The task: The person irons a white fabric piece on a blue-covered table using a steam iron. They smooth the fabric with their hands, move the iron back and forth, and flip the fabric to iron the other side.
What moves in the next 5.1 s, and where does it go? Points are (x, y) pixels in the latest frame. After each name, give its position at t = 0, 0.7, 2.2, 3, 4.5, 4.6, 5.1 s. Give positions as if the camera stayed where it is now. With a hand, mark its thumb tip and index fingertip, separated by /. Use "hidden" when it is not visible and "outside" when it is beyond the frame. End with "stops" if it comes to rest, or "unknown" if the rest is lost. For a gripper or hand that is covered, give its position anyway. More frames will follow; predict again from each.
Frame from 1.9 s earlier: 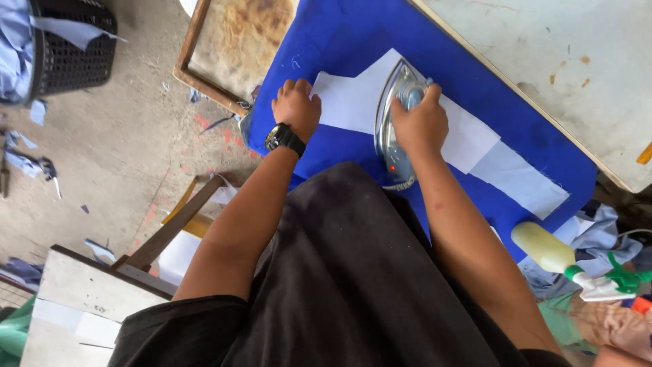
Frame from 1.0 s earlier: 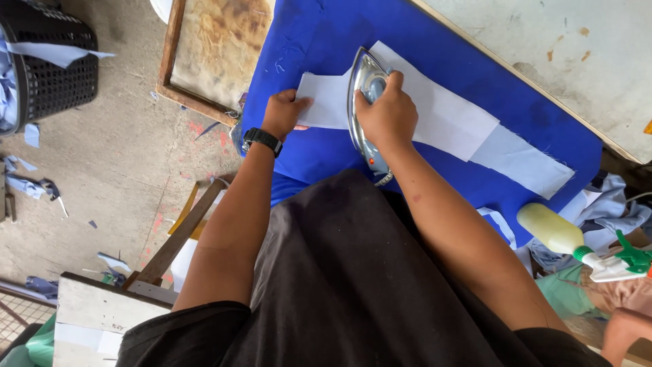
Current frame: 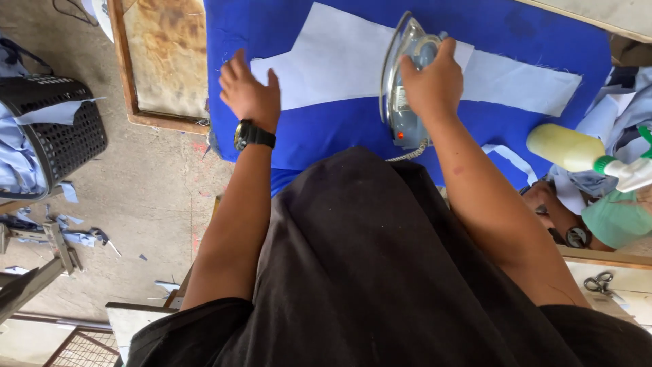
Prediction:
silver and blue steam iron: (410, 84) (457, 96) (401, 82) (348, 69) (357, 60) (351, 54) (328, 47)
white fabric piece: (357, 63) (357, 63) (356, 68) (337, 68) (336, 64) (336, 68) (325, 71)
left hand: (269, 72)/(243, 52) (317, 51)/(299, 30) (274, 86)/(274, 82) (270, 90)/(270, 89) (262, 85)/(267, 92) stops
right hand: (406, 55)/(433, 52) (465, 67)/(493, 69) (397, 54)/(423, 50) (334, 41)/(361, 32) (328, 58)/(357, 38) (324, 44)/(351, 24) (302, 44)/(331, 17)

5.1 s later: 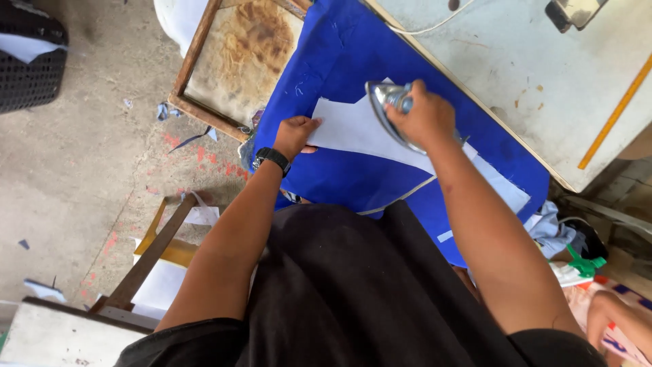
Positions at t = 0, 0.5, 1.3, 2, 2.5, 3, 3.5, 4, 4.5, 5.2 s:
silver and blue steam iron: (403, 117) (389, 136) (415, 99) (396, 155) (406, 123) (393, 137) (356, 145) (340, 149) (332, 114) (359, 153)
white fabric piece: (382, 131) (395, 115) (391, 126) (399, 121) (386, 124) (393, 123) (380, 124) stops
left hand: (319, 120)/(319, 127) (323, 119)/(317, 123) (328, 112)/(326, 119) (327, 112)/(320, 117) (326, 114)/(318, 117) (325, 119)/(325, 124) (309, 138)/(308, 139) (304, 139)/(307, 144) (276, 136)/(287, 152) (194, 219)/(196, 228)
right hand: (386, 107)/(412, 97) (362, 130)/(390, 123) (391, 77)/(415, 79) (377, 140)/(402, 144) (391, 104)/(416, 107) (380, 115)/(400, 121) (336, 127)/(360, 133) (315, 132)/(341, 135) (318, 94)/(340, 91) (340, 133)/(375, 127)

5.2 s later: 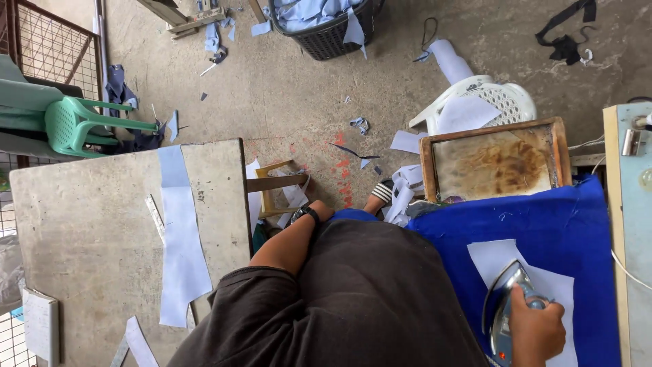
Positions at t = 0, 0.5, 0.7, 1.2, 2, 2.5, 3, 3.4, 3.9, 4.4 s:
silver and blue steam iron: (511, 311) (492, 288) (487, 266) (489, 288) (501, 288) (488, 285) (503, 273) (505, 288) (517, 311) (555, 320)
white fabric piece: (540, 296) (540, 296) (540, 296) (540, 296) (540, 296) (540, 296) (540, 296) (540, 296) (540, 296) (547, 317)
left hand: (335, 210)/(326, 215) (353, 190)/(344, 198) (344, 190)/(336, 199) (360, 182)/(348, 191) (352, 191)/(353, 191) (378, 185)/(369, 184) (383, 180)/(375, 178) (427, 179)/(419, 178) (499, 253)/(494, 241) (487, 256)/(480, 256)
right hand: (516, 285)/(544, 310) (490, 265)/(521, 281) (483, 246)/(511, 262) (490, 265)/(519, 284) (500, 271)/(524, 286) (484, 268)/(503, 285) (495, 254)/(516, 270) (503, 270)/(521, 288) (518, 290)/(534, 309) (561, 301)/(583, 323)

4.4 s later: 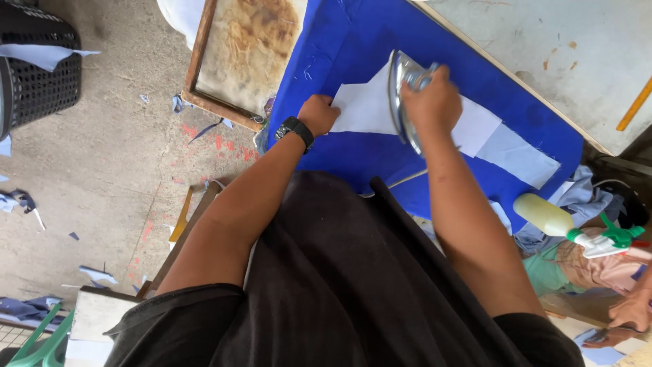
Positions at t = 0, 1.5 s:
silver and blue steam iron: (414, 102) (485, 149)
white fabric piece: (407, 107) (425, 109)
right hand: (403, 84)/(431, 79) (493, 126)/(517, 130)

